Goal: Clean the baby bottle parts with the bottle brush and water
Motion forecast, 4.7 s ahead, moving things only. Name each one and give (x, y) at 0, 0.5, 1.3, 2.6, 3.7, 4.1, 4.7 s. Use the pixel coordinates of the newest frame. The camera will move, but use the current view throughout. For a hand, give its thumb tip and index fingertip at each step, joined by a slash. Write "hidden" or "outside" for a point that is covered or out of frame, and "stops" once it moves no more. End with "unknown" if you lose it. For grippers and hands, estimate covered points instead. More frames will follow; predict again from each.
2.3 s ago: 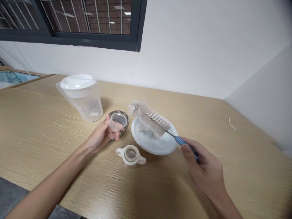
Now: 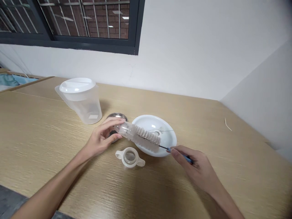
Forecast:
left hand: (122, 136)/(125, 122) (123, 139)/(123, 123) (125, 143)/(125, 125) (121, 135)/(119, 122) (122, 141)/(121, 123) (123, 139)/(122, 122) (123, 135)/(121, 123)
right hand: (171, 150)/(167, 156) (172, 149)/(169, 144) (175, 153)/(170, 149) (176, 150)/(179, 142) (174, 148)/(177, 156) (174, 151)/(176, 161) (167, 155)/(166, 154)

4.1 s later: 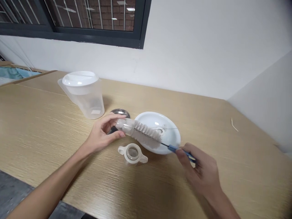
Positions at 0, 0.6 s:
right hand: (179, 149)/(180, 159) (171, 154)/(170, 152)

